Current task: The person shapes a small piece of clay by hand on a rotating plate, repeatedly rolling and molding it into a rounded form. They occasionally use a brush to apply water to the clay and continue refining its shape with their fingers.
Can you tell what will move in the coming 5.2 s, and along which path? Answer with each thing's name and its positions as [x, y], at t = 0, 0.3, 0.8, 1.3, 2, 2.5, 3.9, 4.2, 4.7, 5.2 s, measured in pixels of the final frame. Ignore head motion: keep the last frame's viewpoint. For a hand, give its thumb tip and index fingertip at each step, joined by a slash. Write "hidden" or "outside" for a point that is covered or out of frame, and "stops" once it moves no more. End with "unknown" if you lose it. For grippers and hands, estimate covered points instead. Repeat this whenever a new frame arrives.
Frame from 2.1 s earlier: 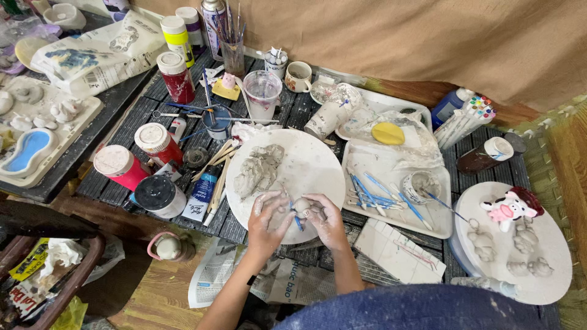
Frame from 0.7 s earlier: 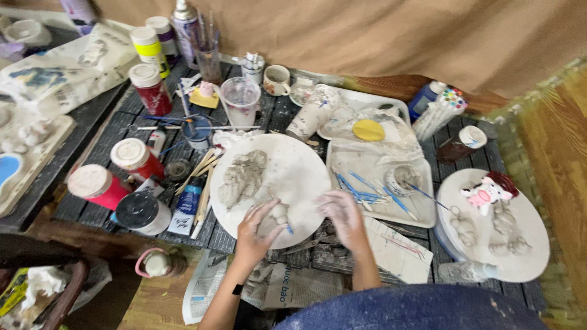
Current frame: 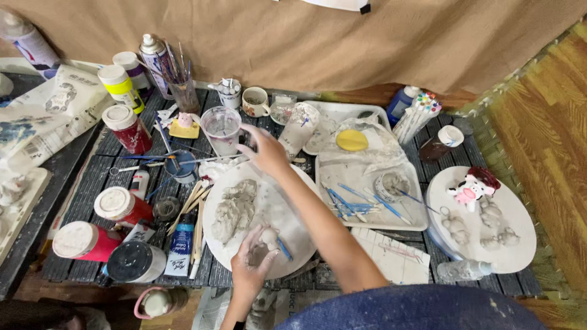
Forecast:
dark blue paintbrush: hidden [244, 118] [305, 224] [310, 231] [314, 226] [312, 234] [309, 223] [311, 223] [318, 219] [311, 221]
left hand: [276, 252]/[258, 225] [277, 253]/[261, 227] [275, 249]/[259, 221] [275, 252]/[261, 225] [270, 251]/[259, 228] [274, 252]/[262, 230] [277, 254]/[269, 232] [276, 255]/[270, 233] [277, 255]/[273, 236] [279, 258]/[278, 239]
right hand: [241, 149]/[244, 128] [257, 102]/[257, 98] [361, 207]/[352, 205] [345, 225]/[337, 219] [365, 216]/[354, 214] [365, 225]/[354, 222] [352, 200]/[343, 202] [350, 202]/[341, 203] [359, 199]/[350, 200] [342, 198]/[335, 202]

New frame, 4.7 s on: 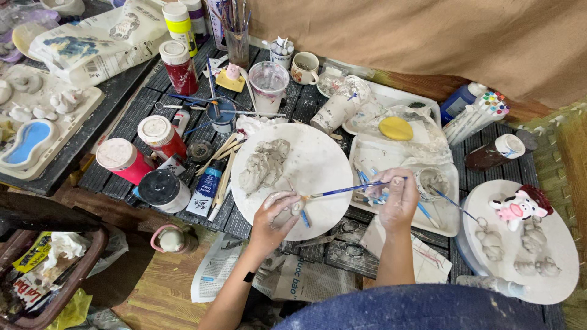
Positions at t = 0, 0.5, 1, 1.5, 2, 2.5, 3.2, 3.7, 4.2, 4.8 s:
small rounded gray clay figure: [293, 206] [296, 209] [296, 205] [285, 201] [305, 209] [309, 210] stops
dark blue paintbrush: [349, 189] [342, 189] [363, 173] [312, 166] stops
left hand: [298, 217]/[299, 197] [300, 220]/[304, 201] [300, 221]/[296, 195] [292, 217]/[284, 192] [304, 230]/[297, 199] [292, 216]/[295, 206] [295, 214]/[295, 206] [295, 216]/[296, 207] [298, 219]/[294, 200] [295, 220]/[299, 209]
right hand: [397, 178]/[386, 178] [379, 173]/[369, 176] [419, 174]/[405, 175] [316, 208]/[316, 192] [307, 215]/[305, 199] [309, 217]/[307, 201] stops

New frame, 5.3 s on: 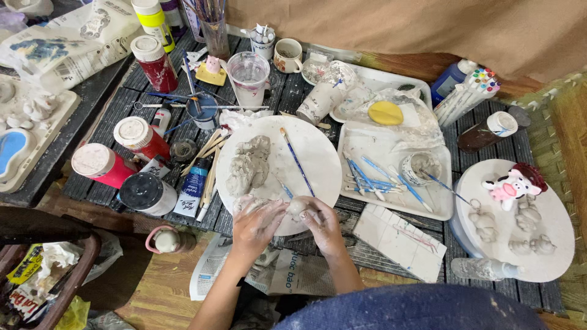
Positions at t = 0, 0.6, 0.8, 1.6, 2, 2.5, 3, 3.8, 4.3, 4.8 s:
left hand: [283, 215]/[280, 200] [282, 217]/[272, 203] [285, 218]/[272, 199] [281, 220]/[269, 199] [287, 226]/[271, 202] [293, 230]/[268, 200] [295, 229]/[271, 199] [287, 218]/[286, 203] [292, 221]/[287, 197] [303, 227]/[297, 192]
right hand: [301, 213]/[297, 200] [301, 214]/[298, 200] [301, 213]/[300, 197] [300, 212]/[299, 195] [301, 211]/[300, 194] [303, 210]/[303, 193] [300, 210]/[302, 193] [301, 210]/[303, 193] [297, 213]/[300, 198] [307, 207]/[310, 196]

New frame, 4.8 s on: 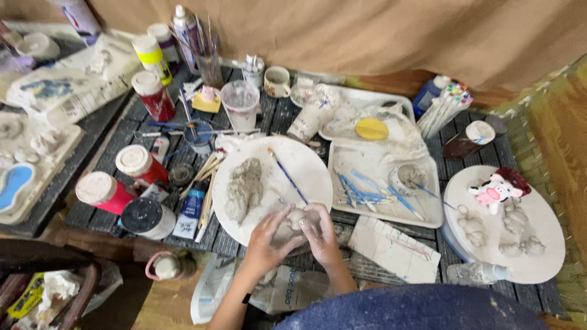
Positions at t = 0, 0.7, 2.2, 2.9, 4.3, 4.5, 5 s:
left hand: [299, 241]/[292, 206] [296, 232]/[293, 203] [298, 237]/[297, 204] [298, 239]/[298, 206] [300, 241]/[292, 203] [287, 222]/[288, 209] [288, 225]/[288, 214]

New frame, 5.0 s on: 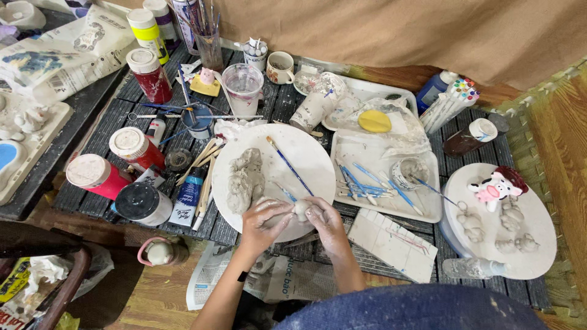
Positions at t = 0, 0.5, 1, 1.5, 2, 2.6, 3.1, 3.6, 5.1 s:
left hand: [290, 217]/[290, 206] [290, 215]/[288, 204] [288, 215]/[288, 206] [249, 203]/[229, 183] [271, 224]/[269, 209] [283, 220]/[285, 209] [283, 222]/[270, 197] [288, 235]/[262, 203] [295, 234]/[280, 203]

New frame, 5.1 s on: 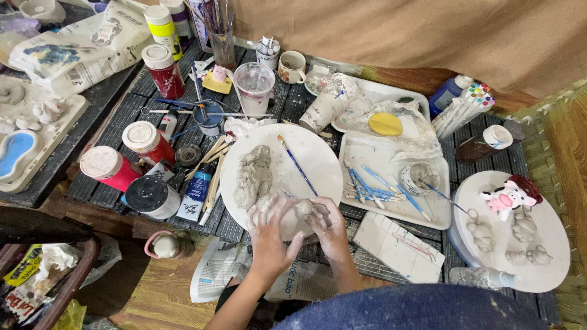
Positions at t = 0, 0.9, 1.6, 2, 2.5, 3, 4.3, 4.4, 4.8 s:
left hand: [302, 234]/[289, 202] [309, 231]/[304, 199] [305, 223]/[303, 195] [304, 227]/[302, 197] [303, 227]/[301, 200] [304, 227]/[301, 200] [302, 225]/[300, 200] [302, 225]/[300, 201] [297, 217]/[297, 199]
right hand: [306, 217]/[311, 201] [312, 216]/[312, 202] [323, 210]/[321, 197] [315, 211]/[315, 201] [314, 211]/[316, 203] [314, 213]/[316, 205] [315, 217]/[315, 199] [309, 219]/[307, 201] [315, 214]/[311, 200]

